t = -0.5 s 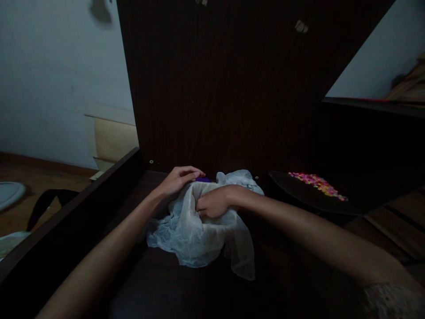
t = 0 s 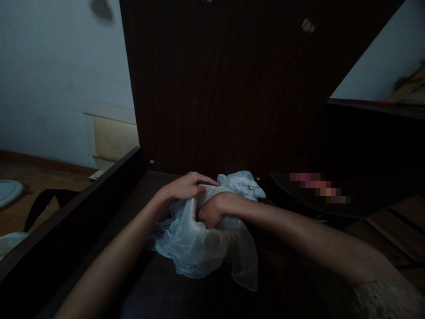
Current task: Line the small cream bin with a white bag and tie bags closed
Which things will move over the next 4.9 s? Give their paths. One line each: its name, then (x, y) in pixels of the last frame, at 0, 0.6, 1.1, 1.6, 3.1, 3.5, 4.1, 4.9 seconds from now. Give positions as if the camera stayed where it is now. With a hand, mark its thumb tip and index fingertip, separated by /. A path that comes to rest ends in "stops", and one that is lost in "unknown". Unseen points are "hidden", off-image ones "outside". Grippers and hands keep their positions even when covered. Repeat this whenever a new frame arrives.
left hand: (202, 190)/(220, 188) (203, 192)/(218, 191) (209, 189)/(218, 191) (205, 189)/(215, 190) (203, 189)/(217, 187) (201, 191)/(223, 183) (214, 186)/(222, 186) (212, 186)/(220, 185)

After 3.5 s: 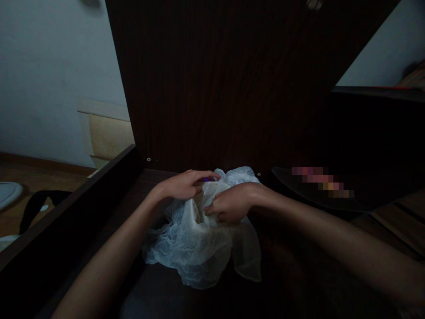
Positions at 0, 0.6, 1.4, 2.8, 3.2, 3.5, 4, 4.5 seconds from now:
left hand: (199, 189)/(222, 180) (213, 183)/(221, 183) (211, 183)/(219, 182) (208, 186)/(223, 185) (208, 186)/(223, 184) (207, 187)/(222, 185) (212, 185)/(221, 185) (221, 184)/(227, 185)
right hand: (222, 217)/(214, 221) (222, 181)/(226, 187) (231, 180)/(227, 180) unknown

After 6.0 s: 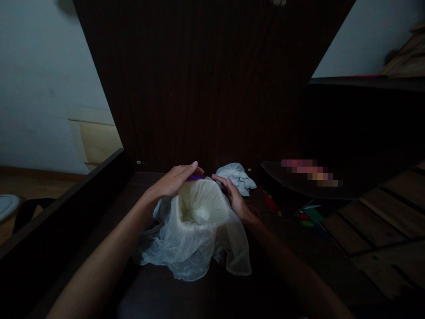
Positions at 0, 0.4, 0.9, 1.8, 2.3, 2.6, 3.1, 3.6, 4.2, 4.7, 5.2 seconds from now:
translucent white bin liner bag: (198, 229) (195, 231) (202, 234) (199, 233) (199, 233) (199, 233) (199, 233) (199, 233) (199, 233) (200, 227) (202, 220)
brown bin rim ring: (256, 209) (256, 209) (245, 223) (204, 206) (202, 203) stops
left hand: (199, 163)/(204, 176) (194, 188)/(199, 181) (207, 233)/(209, 233) (159, 171)/(172, 168) (185, 196)/(189, 180) (186, 205)/(191, 184) (185, 210)/(191, 182) (190, 213)/(192, 182) (192, 228)/(190, 186) (169, 239)/(173, 202) (154, 232)/(158, 222)

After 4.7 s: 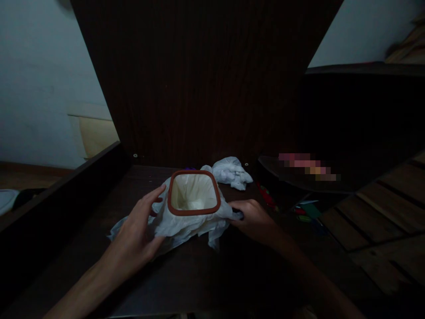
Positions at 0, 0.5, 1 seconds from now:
translucent white bin liner bag: (191, 214) (193, 207) (195, 204)
left hand: (161, 226)/(165, 189) (145, 219)/(151, 210) (156, 196)/(164, 191)
right hand: (228, 218)/(221, 211) (240, 206)/(236, 203) (244, 212)/(239, 203)

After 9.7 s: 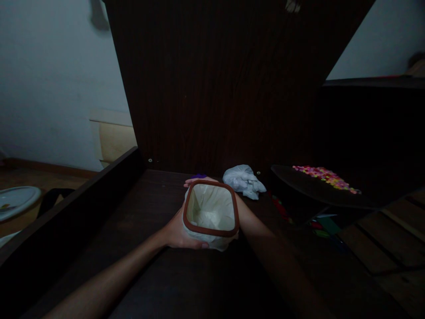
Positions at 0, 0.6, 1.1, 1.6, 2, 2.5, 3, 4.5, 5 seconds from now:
small cream bin: (211, 217) (204, 209) (199, 203) (171, 176) (170, 173) (168, 169) stops
translucent white bin liner bag: (211, 214) (204, 205) (199, 198) (171, 172) (170, 170) (167, 166) stops
brown bin rim ring: (211, 208) (204, 199) (199, 192) (170, 162) (168, 159) (167, 156) stops

